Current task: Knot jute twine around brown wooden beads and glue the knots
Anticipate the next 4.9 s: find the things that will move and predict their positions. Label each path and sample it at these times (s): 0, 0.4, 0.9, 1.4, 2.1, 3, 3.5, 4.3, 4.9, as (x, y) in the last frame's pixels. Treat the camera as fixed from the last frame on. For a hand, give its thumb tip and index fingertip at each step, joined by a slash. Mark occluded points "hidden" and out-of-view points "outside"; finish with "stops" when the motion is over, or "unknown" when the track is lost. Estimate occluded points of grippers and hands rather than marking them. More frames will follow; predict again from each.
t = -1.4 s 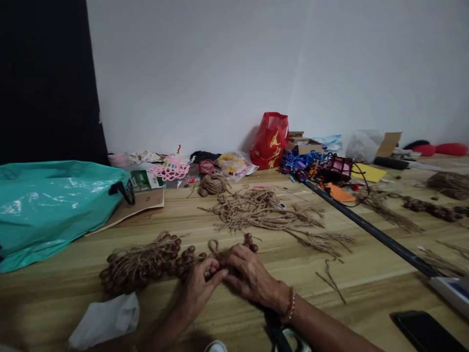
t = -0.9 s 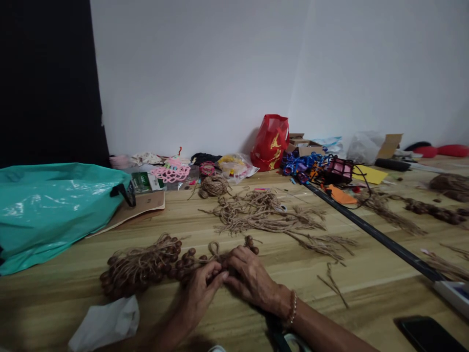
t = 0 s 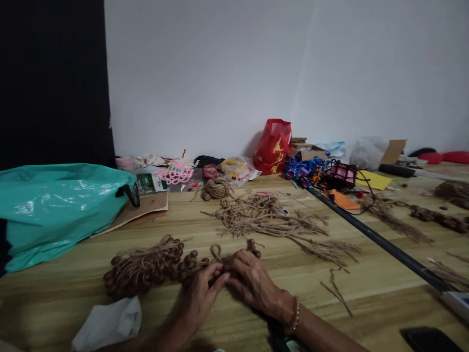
left hand: (229, 274)/(228, 280) (229, 274)/(229, 279) (229, 274)/(228, 280) (229, 274)/(227, 281) (229, 273)/(229, 277) (228, 273)/(227, 281) (228, 274)/(227, 283) (230, 275)/(228, 282) (222, 267)/(222, 282)

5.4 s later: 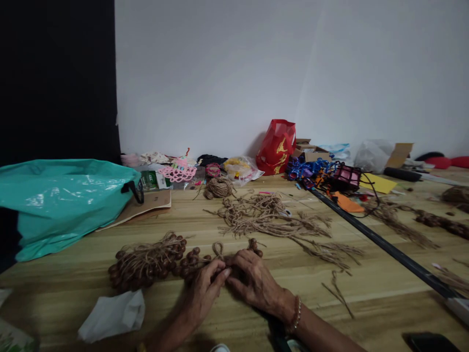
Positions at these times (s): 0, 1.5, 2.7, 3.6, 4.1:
left hand: (231, 270)/(228, 278) (230, 268)/(229, 276) (226, 265)/(224, 268) (230, 272)/(230, 273) (231, 272)/(231, 274)

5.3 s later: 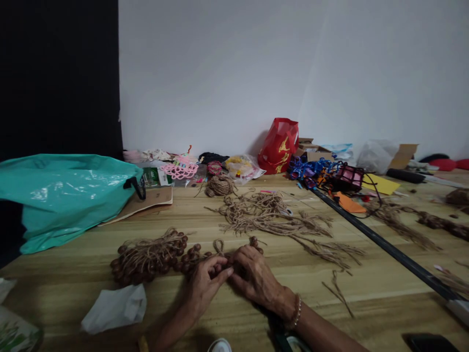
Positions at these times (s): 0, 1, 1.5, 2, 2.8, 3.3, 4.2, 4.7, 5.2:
left hand: (230, 270)/(230, 267) (231, 266)/(231, 268) (231, 267)/(231, 269) (232, 267)/(230, 268) (232, 266)/(231, 271) (227, 259)/(224, 268) (233, 265)/(230, 269) stops

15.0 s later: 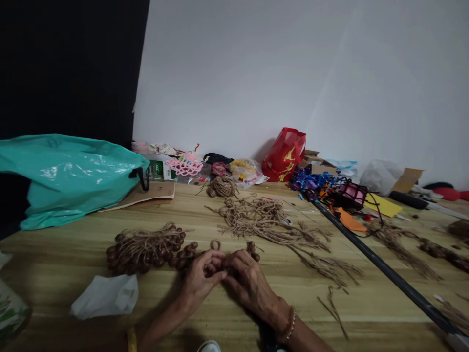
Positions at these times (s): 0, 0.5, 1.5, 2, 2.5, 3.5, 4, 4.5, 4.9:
left hand: (226, 275)/(225, 260) (228, 276)/(226, 261) (227, 275)/(226, 261) (225, 273)/(225, 269) (226, 273)/(226, 270) (227, 275)/(226, 263) stops

